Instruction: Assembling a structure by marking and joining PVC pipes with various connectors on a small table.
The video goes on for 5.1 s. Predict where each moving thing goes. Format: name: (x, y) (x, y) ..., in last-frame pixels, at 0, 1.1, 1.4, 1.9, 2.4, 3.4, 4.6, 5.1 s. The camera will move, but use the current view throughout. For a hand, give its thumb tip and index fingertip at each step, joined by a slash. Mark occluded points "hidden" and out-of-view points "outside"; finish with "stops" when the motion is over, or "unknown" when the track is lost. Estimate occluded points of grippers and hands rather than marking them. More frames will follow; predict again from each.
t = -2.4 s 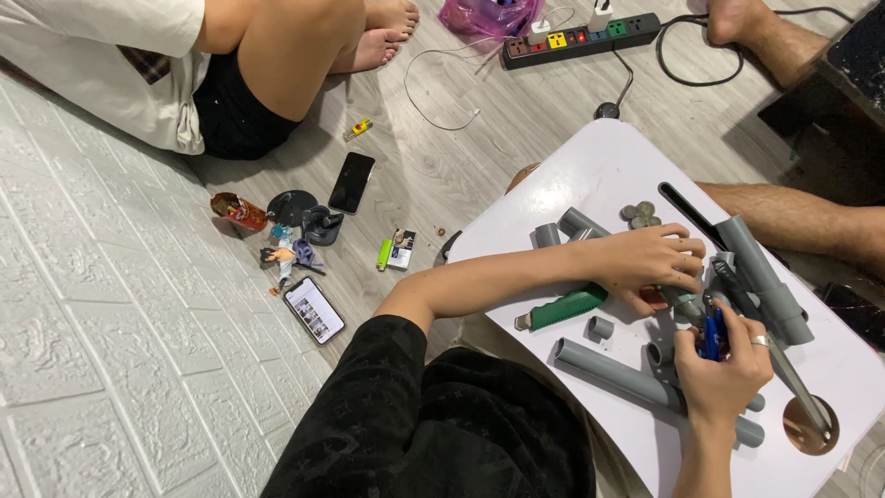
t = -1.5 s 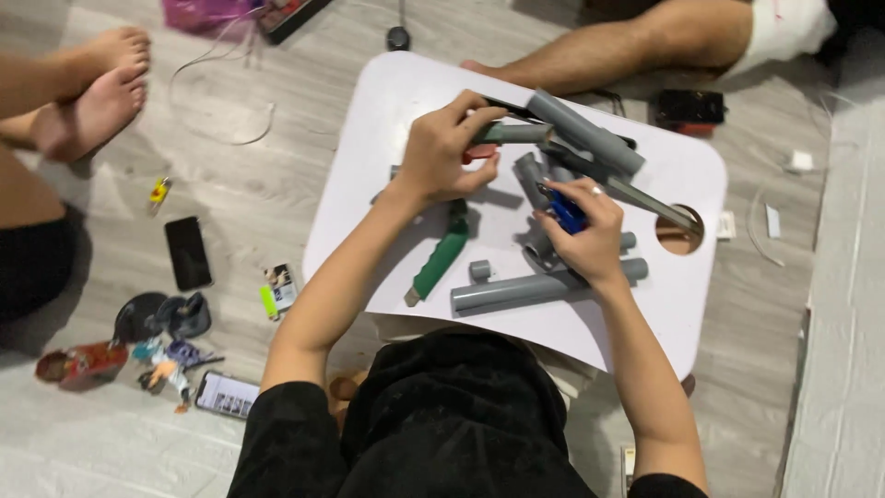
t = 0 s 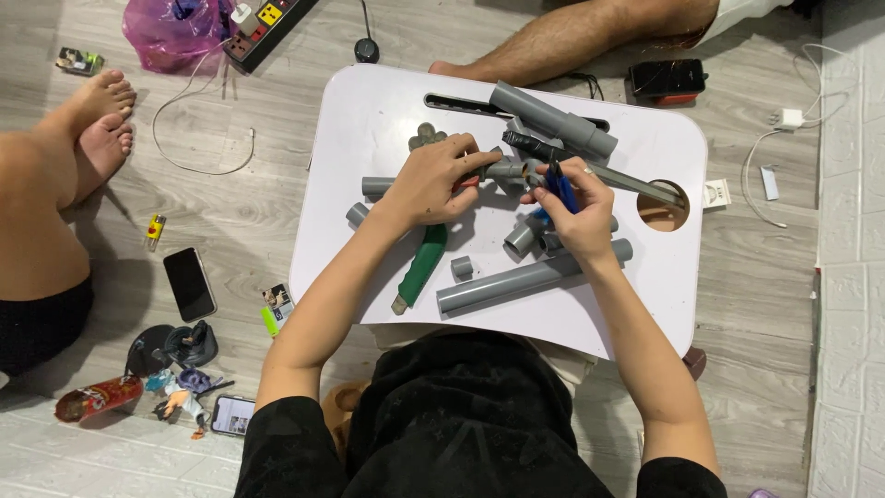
short gray pipe with brownish opening: (498, 167) (500, 168) (499, 170) (503, 173) (507, 175) (496, 173) (442, 118) (467, 160)
blue-handled pliers: (559, 187) (561, 184) (560, 187) (555, 192) (550, 193) (546, 189) (539, 186) (492, 205)
small gray pipe ring: (532, 172) (526, 180) (525, 183) (520, 187) (519, 189) (507, 195) hidden hidden
left hand: (471, 190)/(497, 159) (497, 186)/(517, 151) (498, 188)/(520, 152) (510, 199)/(515, 160) (507, 191)/(514, 155) (499, 184)/(504, 158) (426, 125)/(428, 93) (463, 158)/(463, 144)
right hand: (538, 189)/(538, 170) (531, 190)/(537, 172) (521, 194)/(531, 175) (518, 200)/(528, 185) (514, 201)/(524, 186) (515, 203)/(524, 177) (523, 194)/(522, 170) (477, 213)/(486, 198)

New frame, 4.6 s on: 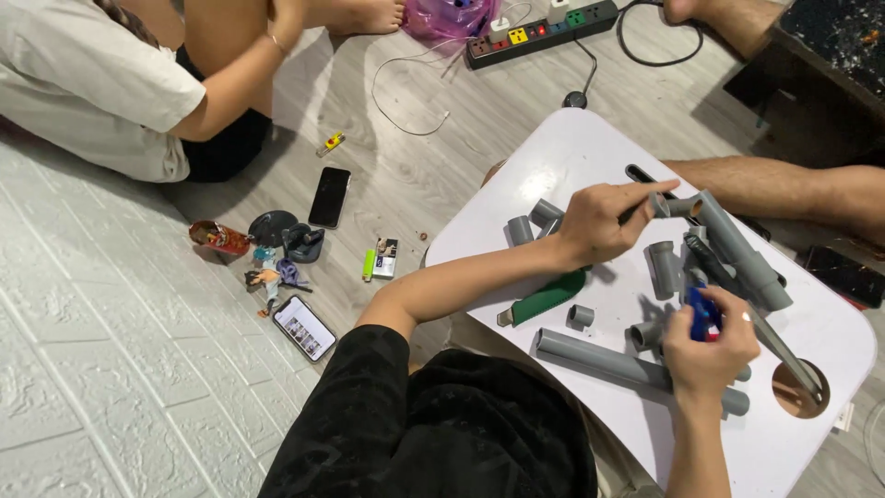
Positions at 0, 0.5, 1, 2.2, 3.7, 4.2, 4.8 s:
short gray pipe with brownish opening: (669, 208) (665, 252) (675, 275) (695, 275) (700, 289) (720, 286) (711, 288)
blue-handled pliers: (701, 311) (646, 299) (655, 334) stops
small gray pipe ring: hidden hidden (670, 294) (701, 325) (708, 333) (711, 339) (702, 333)
left hand: (648, 204)/(673, 183) (660, 248)/(672, 238) (672, 277)/(670, 265) (706, 311)/(702, 300) (703, 316)/(714, 291) (709, 295)/(737, 283) (701, 320)/(702, 319)
right hand: (690, 310)/(705, 290) (637, 299)/(657, 292) (671, 295)/(692, 299) (715, 320)/(713, 325) (715, 328)/(715, 352) (707, 327)/(703, 351) (698, 328)/(693, 352)

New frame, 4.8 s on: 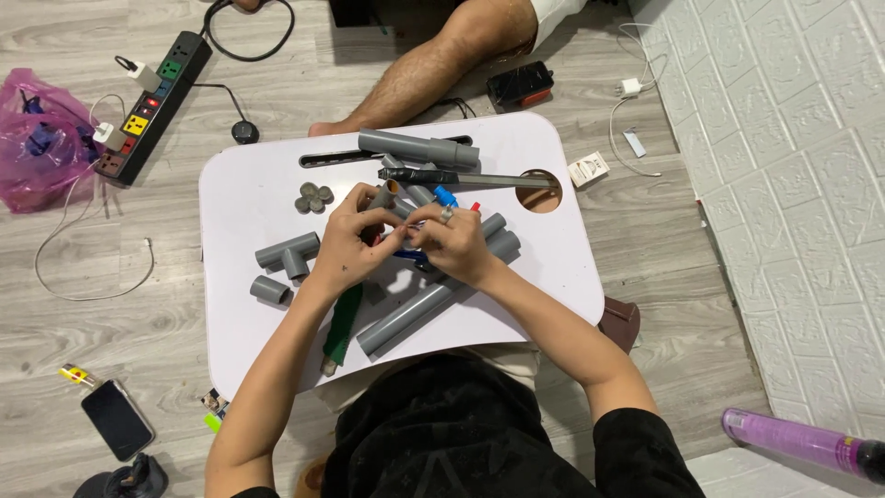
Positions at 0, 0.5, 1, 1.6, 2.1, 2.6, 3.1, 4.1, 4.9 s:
short gray pipe with brownish opening: (383, 198) (378, 193) (378, 193) (386, 188) (383, 195) (376, 229) (353, 192) (365, 207) (362, 204)
small gray pipe ring: (411, 230) (404, 225) (408, 226) (408, 227) (399, 222) (390, 260) (395, 227) (398, 229) (391, 224)
left hand: (400, 223)/(403, 220) (396, 218)/(395, 225) (398, 214)/(394, 222) (403, 212)/(395, 208) (395, 231)/(394, 231) (387, 271)/(375, 268) (384, 215)/(378, 221) (393, 220)/(387, 225) (384, 223)/(359, 178)
right hand: (406, 229)/(419, 246) (403, 223)/(414, 239) (406, 226)/(405, 212) (421, 222)/(410, 224) (411, 229)/(399, 242) (386, 263)/(397, 273) (406, 233)/(415, 206) (397, 239)/(407, 224) (396, 225)/(395, 219)

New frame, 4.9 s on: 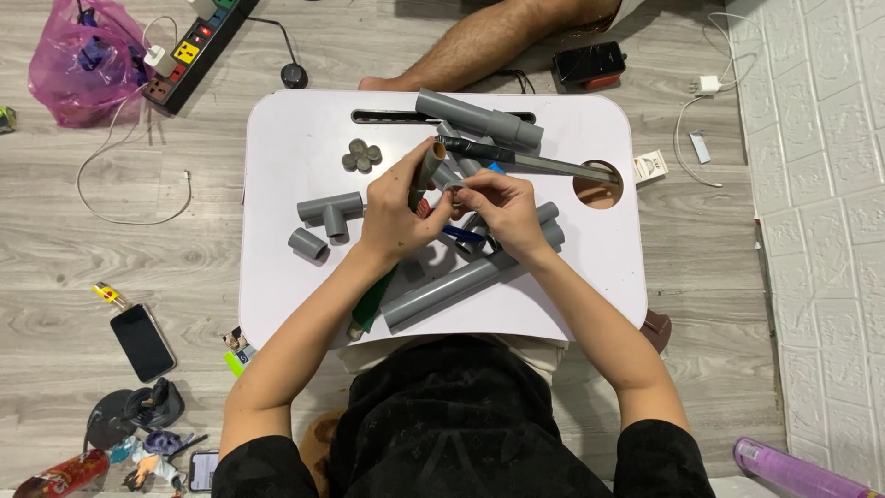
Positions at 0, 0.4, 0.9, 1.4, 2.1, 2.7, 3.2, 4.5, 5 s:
short gray pipe with brownish opening: (429, 165) (432, 167) (433, 167) (433, 169) (432, 173) (432, 174) (435, 170) (440, 195) (439, 194)
left hand: (447, 188)/(431, 136) (448, 187)/(447, 133) (439, 188)/(445, 126) (445, 185)/(443, 160) (439, 192)/(424, 187) (438, 189)/(420, 185) (443, 189)/(423, 184) (455, 188)/(454, 181) (452, 189)/(450, 179)

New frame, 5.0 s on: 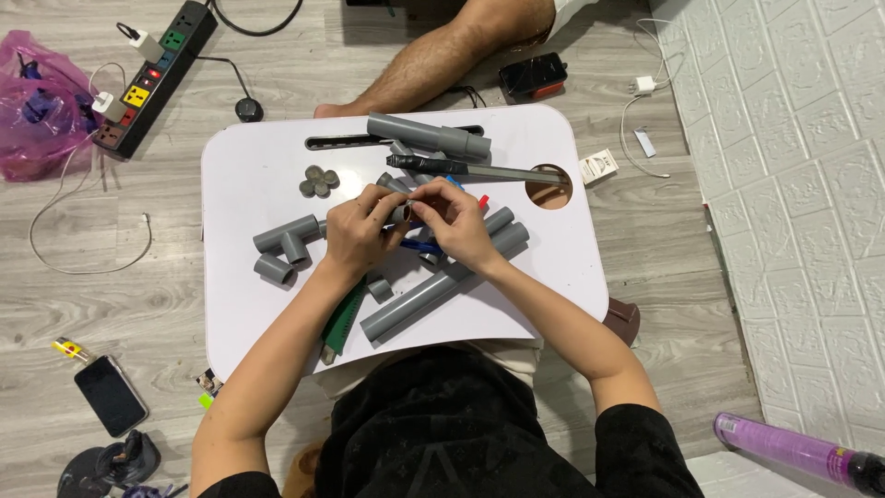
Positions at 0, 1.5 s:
left hand: (406, 206)/(403, 197) (388, 206)/(399, 198)

